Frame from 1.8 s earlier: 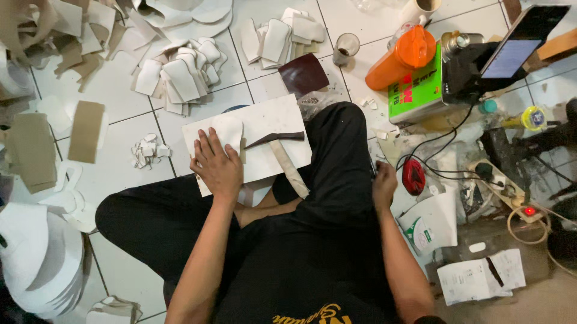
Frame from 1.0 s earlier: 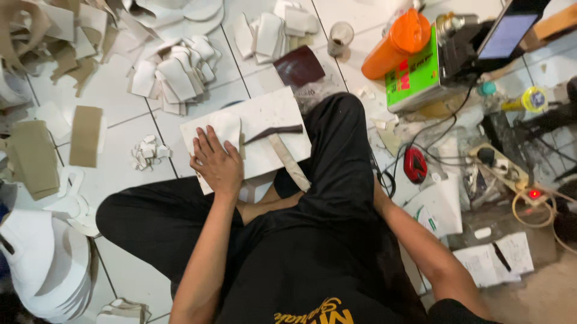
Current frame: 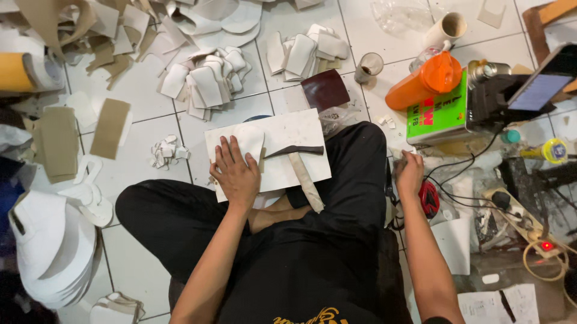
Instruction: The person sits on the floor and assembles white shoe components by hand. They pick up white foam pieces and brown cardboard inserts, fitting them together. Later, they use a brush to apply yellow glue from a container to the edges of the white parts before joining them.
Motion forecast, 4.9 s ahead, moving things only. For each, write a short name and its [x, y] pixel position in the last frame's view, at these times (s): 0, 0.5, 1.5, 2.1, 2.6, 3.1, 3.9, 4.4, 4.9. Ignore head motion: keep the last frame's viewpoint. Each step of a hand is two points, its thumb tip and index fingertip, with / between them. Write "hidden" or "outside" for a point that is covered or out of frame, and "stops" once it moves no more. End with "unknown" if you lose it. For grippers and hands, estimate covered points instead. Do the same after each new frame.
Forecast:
hammer with pale handle: [298, 167] [298, 167] [298, 167] [298, 167] [298, 167] [308, 168] [354, 161] [287, 84] [272, 103]
small white foam piece: [398, 154] [384, 121] [366, 118] [181, 163] hidden hidden hidden hidden hidden
white shoe tongue with tan backing: [250, 145] [250, 145] [250, 145] [250, 145] [250, 145] [250, 145] [247, 151] [247, 155] [236, 162]
left hand: [247, 155]/[233, 137] [245, 156]/[229, 136] [196, 188]/[197, 176] [168, 154]/[172, 151] [168, 151]/[158, 139] [255, 156]/[225, 139] [253, 163]/[222, 142] [249, 170]/[225, 145] [240, 162]/[215, 147]
right hand: [400, 160]/[402, 150] [379, 125]/[385, 118] [361, 119]/[369, 115] [198, 188]/[185, 172] [318, 180]/[315, 176] [297, 178]/[307, 162] [345, 167]/[360, 158] [282, 97]/[287, 82] [270, 103]/[272, 91]

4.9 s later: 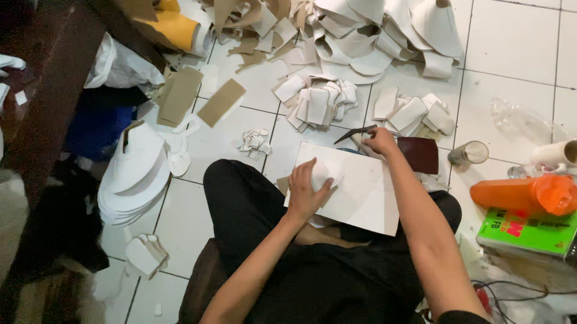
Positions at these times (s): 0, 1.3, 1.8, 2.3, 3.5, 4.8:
white shoe tongue with tan backing: [320, 178] [340, 214] [340, 217] [340, 216] [330, 209] [332, 218]
left hand: [332, 181]/[315, 159] [342, 214]/[344, 205] [339, 216]/[344, 210] [339, 214]/[342, 209] [356, 219]/[346, 209] [344, 215]/[343, 209]
right hand: [363, 141]/[368, 132] [367, 208]/[366, 201] [358, 207]/[357, 210] [363, 202]/[358, 206] [347, 213]/[352, 208] [360, 212]/[349, 219]

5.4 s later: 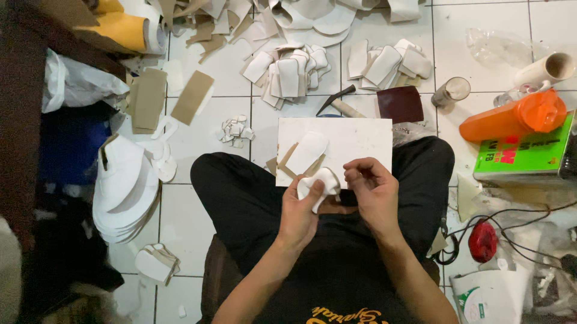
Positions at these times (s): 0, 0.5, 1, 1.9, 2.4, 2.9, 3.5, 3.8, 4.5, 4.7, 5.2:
white shoe tongue with tan backing: [320, 185] [320, 186] [324, 189] [318, 183] [331, 183] [325, 195] [333, 201] [333, 197] [333, 207] [332, 215] [328, 202]
left hand: [325, 175]/[317, 179] [319, 170]/[325, 171] [325, 179]/[326, 169] [313, 178]/[308, 160] [329, 190]/[328, 178] [316, 177]/[319, 174] [324, 186]/[324, 192] [336, 196]/[327, 183] [329, 195]/[328, 188] [327, 193]/[325, 186] [322, 195]/[318, 187]
right hand: [348, 168]/[347, 169] [339, 171]/[338, 180] [340, 172]/[338, 176] [328, 187]/[338, 185] [348, 182]/[353, 180] [338, 189]/[341, 188] [348, 174]/[347, 182] [343, 171]/[348, 177] [328, 205]/[333, 195] [328, 204]/[335, 198] [341, 190]/[347, 192]

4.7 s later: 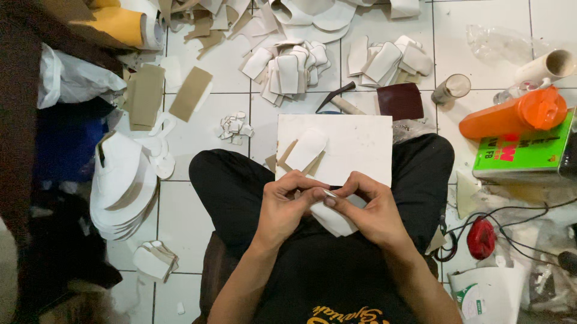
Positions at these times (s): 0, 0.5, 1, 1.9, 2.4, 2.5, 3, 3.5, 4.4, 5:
white shoe tongue with tan backing: [333, 213] [329, 200] [332, 191] [337, 185] [336, 186] [333, 183] [338, 188] [344, 175] [381, 59] [381, 59]
white shoe tongue with tan backing: [306, 149] [306, 149] [306, 149] [306, 149] [306, 149] [306, 149] [306, 149] [306, 149] [309, 141] [311, 178]
left hand: [328, 191]/[325, 185] [322, 193]/[318, 186] [327, 180]/[325, 177] [328, 177]/[324, 176] [323, 178]/[322, 174] [331, 177]/[329, 170] [330, 177]/[329, 173] [340, 180]/[336, 175] [313, 153]/[298, 131] [302, 174]/[320, 160]
right hand: [329, 202]/[335, 197] [342, 189]/[348, 190] [350, 174]/[354, 177] [351, 178]/[356, 180] [357, 175]/[355, 175] [349, 175]/[349, 175] [346, 175]/[353, 177] [345, 175]/[356, 155] [378, 109]/[386, 100] [323, 198]/[320, 197]

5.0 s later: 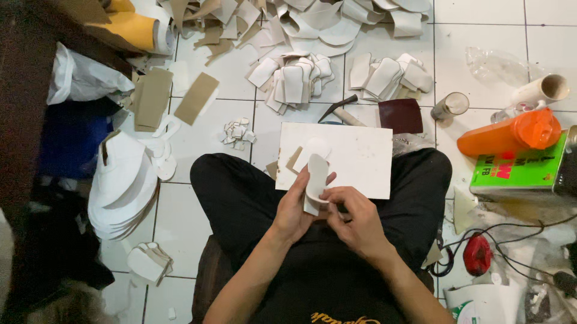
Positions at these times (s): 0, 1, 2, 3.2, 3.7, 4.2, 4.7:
white shoe tongue with tan backing: [316, 183] [338, 189] [339, 205] [328, 190] [316, 184] [324, 192] [325, 190]
left hand: [306, 179]/[323, 166] [327, 187]/[338, 180] [331, 209]/[338, 209] [332, 178]/[336, 175] [338, 186]/[327, 190] [327, 180]/[332, 175] [324, 181]/[326, 172]
right hand: [326, 204]/[323, 203] [351, 176]/[350, 184] [339, 178]/[339, 195] [358, 183]/[353, 186] [334, 188]/[334, 182] [345, 185]/[338, 181] [339, 186]/[340, 178]

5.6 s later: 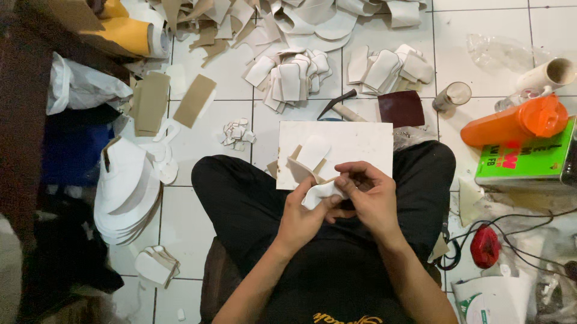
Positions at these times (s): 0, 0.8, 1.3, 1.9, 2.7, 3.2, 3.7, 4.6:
white shoe tongue with tan backing: [320, 191] [308, 189] [315, 191] [317, 187] [325, 204] [329, 199] [331, 199] [326, 201]
left hand: [341, 196]/[330, 193] [317, 183]/[311, 178] [324, 185]/[318, 172] [315, 172]/[312, 163] [323, 184]/[321, 181] [327, 175]/[325, 178] [328, 187]/[321, 179] [315, 179]/[315, 179]
right hand: [335, 177]/[340, 169] [336, 182]/[334, 182] [333, 185]/[337, 179] [332, 180]/[334, 170] [327, 183]/[332, 182] [335, 176]/[339, 175] [332, 190]/[340, 172] [339, 181]/[341, 181]

